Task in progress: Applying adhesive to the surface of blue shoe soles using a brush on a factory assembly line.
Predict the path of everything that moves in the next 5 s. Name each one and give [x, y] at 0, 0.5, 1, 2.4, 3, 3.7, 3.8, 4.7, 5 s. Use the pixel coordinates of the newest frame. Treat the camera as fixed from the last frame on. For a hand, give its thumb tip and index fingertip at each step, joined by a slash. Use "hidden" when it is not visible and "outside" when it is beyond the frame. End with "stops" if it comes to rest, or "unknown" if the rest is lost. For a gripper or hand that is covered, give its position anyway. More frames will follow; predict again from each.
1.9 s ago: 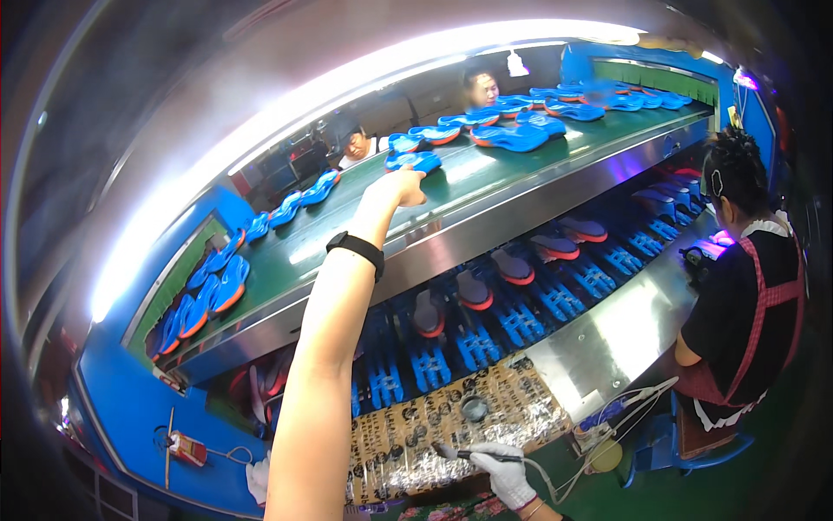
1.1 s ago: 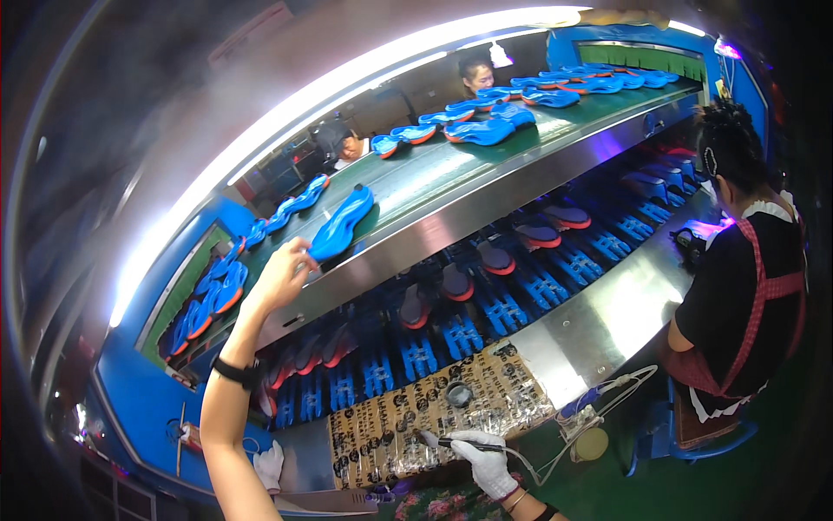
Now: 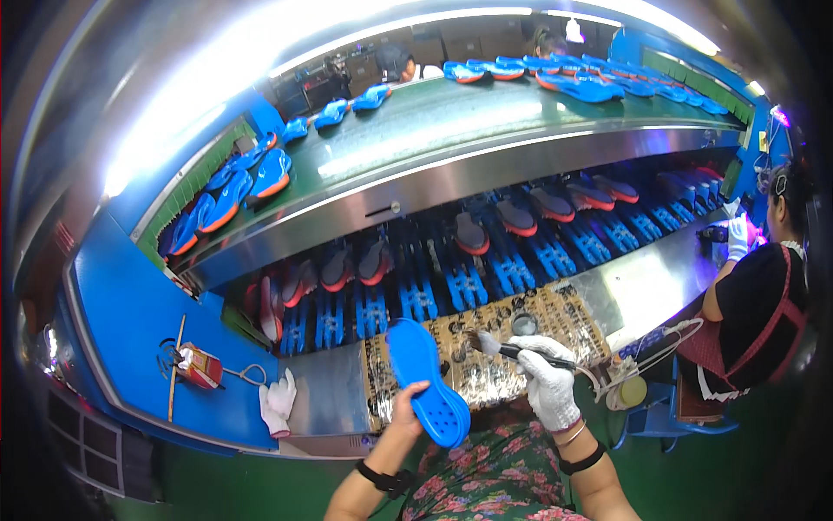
glue brush with feed tube: [510, 350] [478, 373] [478, 349] [484, 392] [479, 404] [482, 405] [470, 402] [474, 419] [468, 444]
blue shoe sole with orange edge: [427, 383] [465, 392] [463, 384] [455, 389] [454, 378] [446, 362] [445, 357] [462, 353] [465, 364]
left hand: [424, 383]/[434, 377] [415, 381]/[463, 369] [413, 382]/[456, 360] [397, 378]/[439, 361] [392, 368]/[458, 362] [381, 355]/[455, 352] [385, 351]/[457, 351] [411, 316]/[483, 331] [422, 323]/[487, 346]
right hand: [523, 355]/[519, 342] [483, 384]/[483, 368] [483, 370]/[480, 356] [485, 410]/[485, 397] [481, 417]/[480, 404] [479, 416]/[479, 405] [470, 425]/[467, 413] [477, 432]/[475, 421] [474, 455]/[471, 445]

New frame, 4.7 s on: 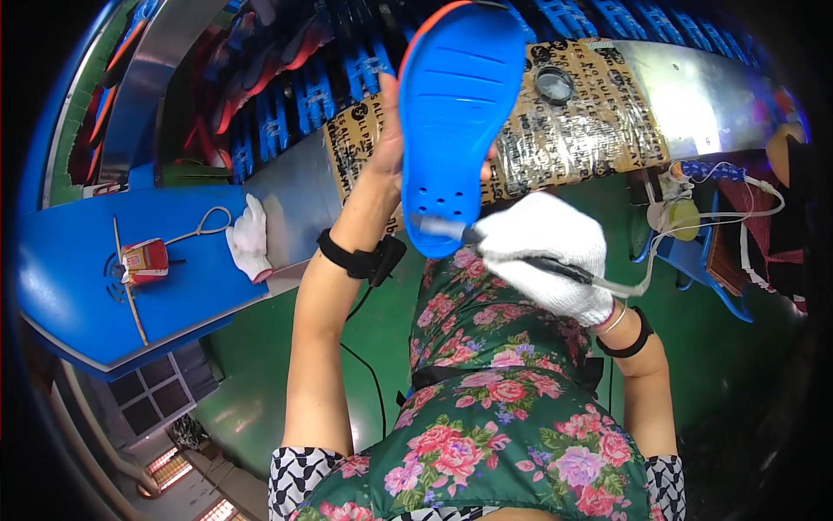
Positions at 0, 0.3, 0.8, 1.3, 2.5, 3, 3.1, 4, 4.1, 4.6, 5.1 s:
glue brush with feed tube: [484, 242] [476, 285] [465, 253] [518, 190] [490, 133] [498, 144] [469, 186] [489, 186] [470, 233] [500, 208] [486, 273]
blue shoe sole with orange edge: [453, 124] [463, 143] [478, 163] [425, 127] [459, 173] [455, 172] [455, 153] [415, 121] [421, 115] [419, 113] [444, 107]
left hand: [365, 78]/[489, 89] [385, 84]/[498, 112] [443, 94]/[499, 148] [398, 116]/[439, 104] [414, 196]/[490, 168] [422, 202]/[479, 173] [414, 201]/[478, 170] [379, 163]/[476, 115] [378, 157]/[487, 114] [371, 147]/[463, 106] [370, 145]/[486, 112]
right hand: [491, 265]/[486, 249] [487, 301]/[480, 290] [479, 277]/[467, 273] [531, 192]/[525, 178] [507, 176]/[508, 147] [513, 193]/[510, 172] [481, 230]/[474, 207] [496, 236]/[491, 214] [478, 262]/[465, 250] [506, 238]/[507, 223] [496, 291]/[494, 280]

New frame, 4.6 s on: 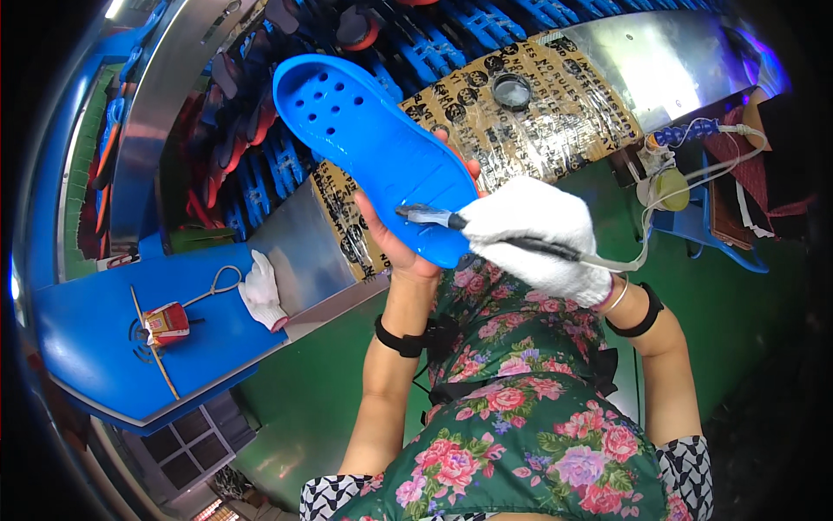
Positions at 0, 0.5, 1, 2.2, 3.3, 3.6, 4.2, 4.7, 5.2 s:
glue brush with feed tube: [469, 225] [469, 288] [470, 318] [460, 285] [455, 179] [474, 181] [505, 160] [540, 148] [544, 156]
blue shoe sole with orange edge: [380, 154] [398, 145] [443, 156] [427, 144] [107, 114] [105, 129] stops
left hand: [347, 192]/[425, 135] [342, 192]/[446, 136] [361, 198]/[470, 152] [357, 175]/[445, 143] [101, 172]/[118, 111] [104, 156]/[91, 172] unknown
right hand: [481, 252]/[477, 238] [483, 303]/[476, 293] [487, 332]/[481, 321] [475, 298]/[469, 280] [471, 182]/[461, 169] [480, 181]/[476, 168] [514, 161]/[508, 148] [548, 150]/[544, 138] [553, 157]/[549, 142]

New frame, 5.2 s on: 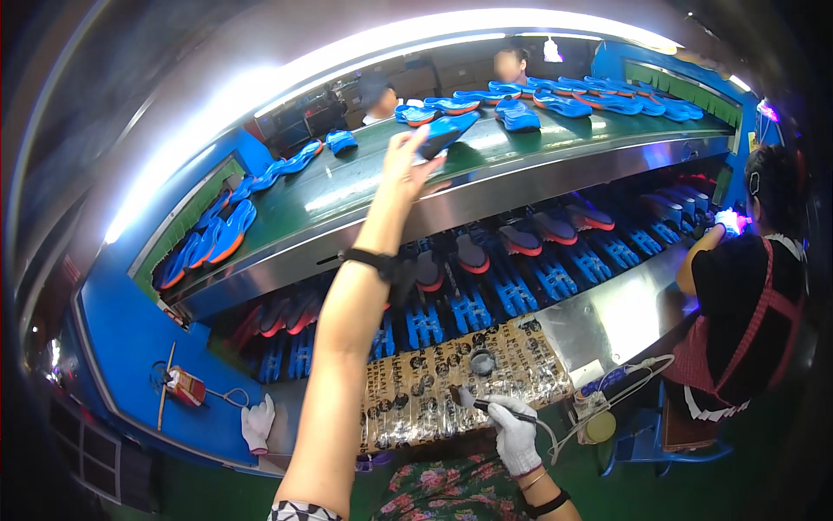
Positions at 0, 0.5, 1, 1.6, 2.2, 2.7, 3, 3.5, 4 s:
glue brush with feed tube: [487, 406] [478, 387] [415, 406] [404, 401] [411, 400] [390, 438] [390, 445] [401, 432] [393, 460]
blue shoe sole with orange edge: [446, 133] [314, 276] [400, 414] [407, 422] [408, 431] [399, 417] [395, 414] [379, 407] [370, 397]
left hand: [424, 128]/[415, 134] [335, 307]/[317, 281] [395, 436]/[421, 409] [368, 413]/[416, 398] [370, 428]/[415, 411] [369, 428]/[413, 413] [360, 424]/[407, 411] [342, 411]/[408, 417] [335, 401]/[395, 407]
right hand: [493, 407]/[492, 398] [490, 389]/[488, 379] [424, 416]/[423, 403] [411, 418]/[409, 406] [415, 427]/[408, 413] [402, 453]/[394, 443] [405, 460]/[397, 449] [407, 456]/[402, 444] [405, 468]/[400, 457]

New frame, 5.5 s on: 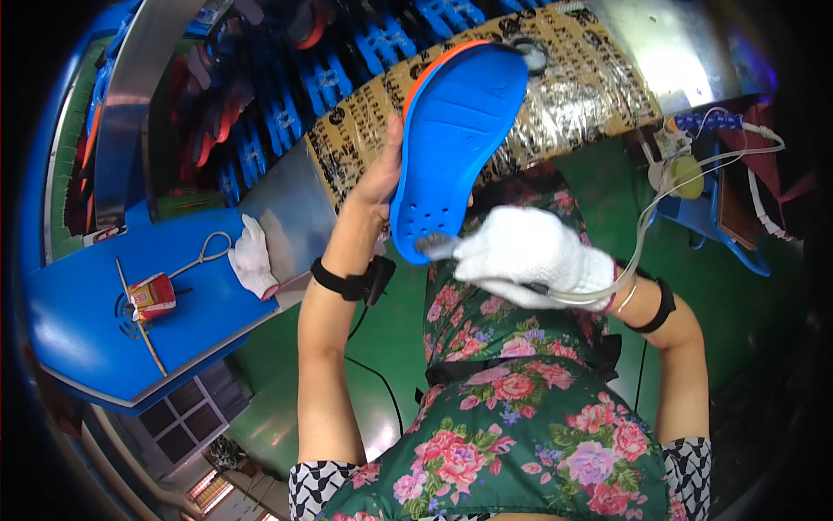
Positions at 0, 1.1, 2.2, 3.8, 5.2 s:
glue brush with feed tube: [469, 254] [477, 159] [445, 176] [459, 241] [471, 267]
blue shoe sole with orange edge: [450, 146] [455, 181] [408, 138] [388, 113] [446, 118]
left hand: [373, 117]/[466, 134] [396, 212]/[492, 172] [381, 178]/[455, 129] [343, 170]/[440, 114] [351, 159]/[463, 122]
right hand: [481, 277]/[470, 273] [500, 179]/[498, 153] [473, 220]/[462, 197] [474, 271]/[471, 264] [490, 286]/[488, 278]

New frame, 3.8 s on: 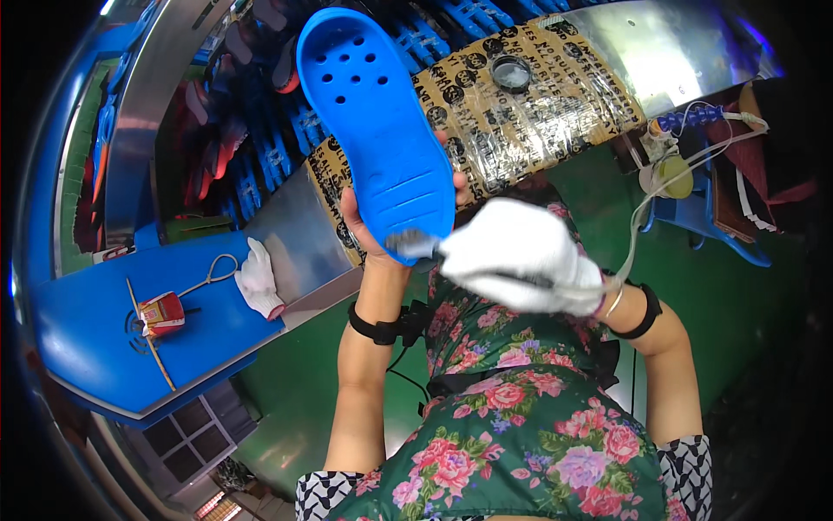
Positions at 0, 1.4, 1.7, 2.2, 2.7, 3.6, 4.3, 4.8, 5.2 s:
glue brush with feed tube: [448, 249] [459, 272] [446, 244] [439, 117] [503, 130] [510, 123] [542, 130] [533, 115] [535, 93]
blue shoe sole with orange edge: [380, 133] [434, 134] [412, 120] [421, 156] [125, 82] [131, 50] stops
blue shoe sole with orange edge: hidden hidden hidden hidden hidden hidden hidden outside [366, 106]
left hand: [338, 188]/[428, 131] [345, 177]/[448, 138] [327, 169]/[430, 121] [366, 187]/[441, 159] [65, 190]/[109, 59] unknown
right hand: [464, 277]/[459, 269] [479, 290]/[475, 282] [467, 276]/[463, 262] [465, 155]/[453, 137] [526, 136]/[520, 116] [524, 127]/[519, 113] [549, 133]/[540, 119] [542, 121]/[534, 107] [559, 105]/[546, 81]

